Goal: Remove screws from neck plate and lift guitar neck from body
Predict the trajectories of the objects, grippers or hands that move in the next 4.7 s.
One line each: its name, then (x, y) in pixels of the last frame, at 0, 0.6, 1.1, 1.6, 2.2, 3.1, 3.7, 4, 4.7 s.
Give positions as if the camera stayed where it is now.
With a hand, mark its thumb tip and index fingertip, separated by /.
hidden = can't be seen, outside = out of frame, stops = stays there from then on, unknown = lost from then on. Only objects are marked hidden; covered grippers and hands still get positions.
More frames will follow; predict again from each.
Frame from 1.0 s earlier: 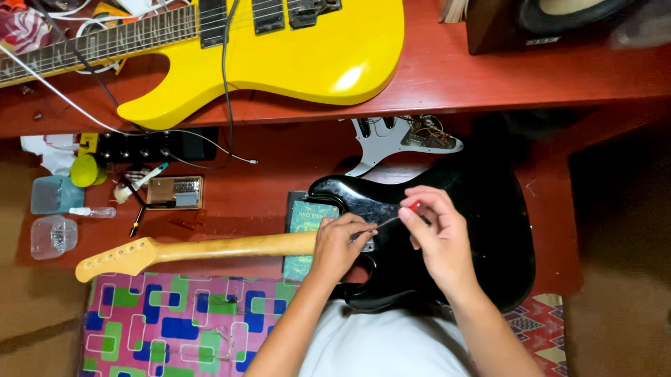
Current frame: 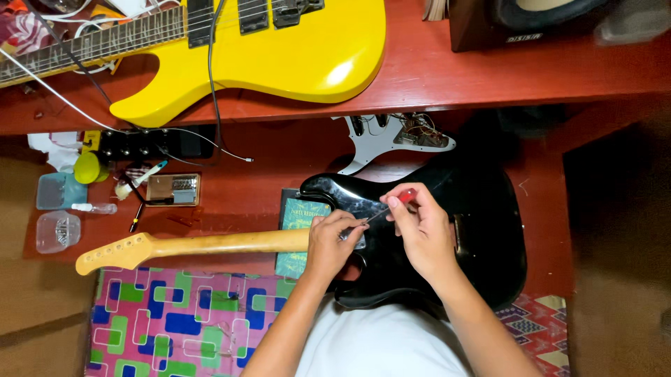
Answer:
red-handled screwdriver: (394, 203) (407, 205) (367, 227) (263, 251) (94, 287) (84, 241) (121, 217) hidden hidden
metal neck plate: (358, 240) (358, 240) (342, 233) (227, 259) (53, 290) (67, 234) (109, 209) (189, 185) (154, 186)
neck plate screws: (364, 223) (334, 223) (312, 222) (195, 243) (40, 286) hidden hidden hidden hidden
left hand: (365, 229)/(368, 223) (322, 225)/(325, 229) (341, 240)/(320, 229) (225, 254)/(198, 248) (52, 281)/(53, 283) (56, 234)/(59, 232) (46, 242)/(50, 234) (97, 246)/(99, 243) (137, 232)/(138, 215)
right hand: (392, 199)/(387, 194) (401, 211)/(393, 206) (356, 250)/(358, 220) (243, 257)/(249, 260) (78, 296)/(84, 300) (77, 245)/(79, 245) (111, 224)/(125, 224) (202, 192)/(202, 187) (165, 189)/(177, 186)

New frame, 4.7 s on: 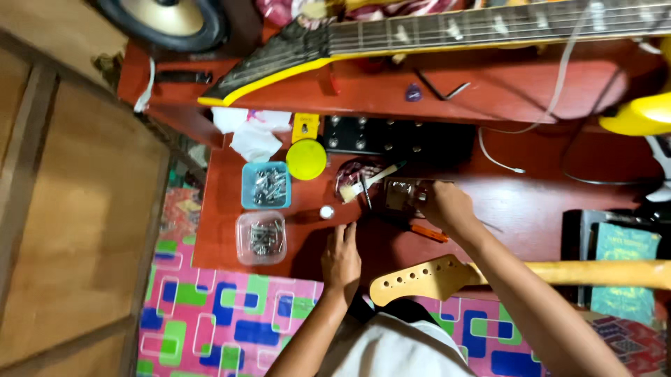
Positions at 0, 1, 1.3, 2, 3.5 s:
red-handled screwdriver: hidden outside outside outside (633, 309)
metal neck plate: (401, 195) (417, 198) stops
maple guitar neck: (545, 273) (545, 273) (515, 270) (519, 267) (505, 266)
left hand: (350, 246)/(353, 226) outside outside (665, 277)/(666, 259) (626, 284)/(627, 251)
right hand: (416, 199)/(422, 196) outside outside outside outside

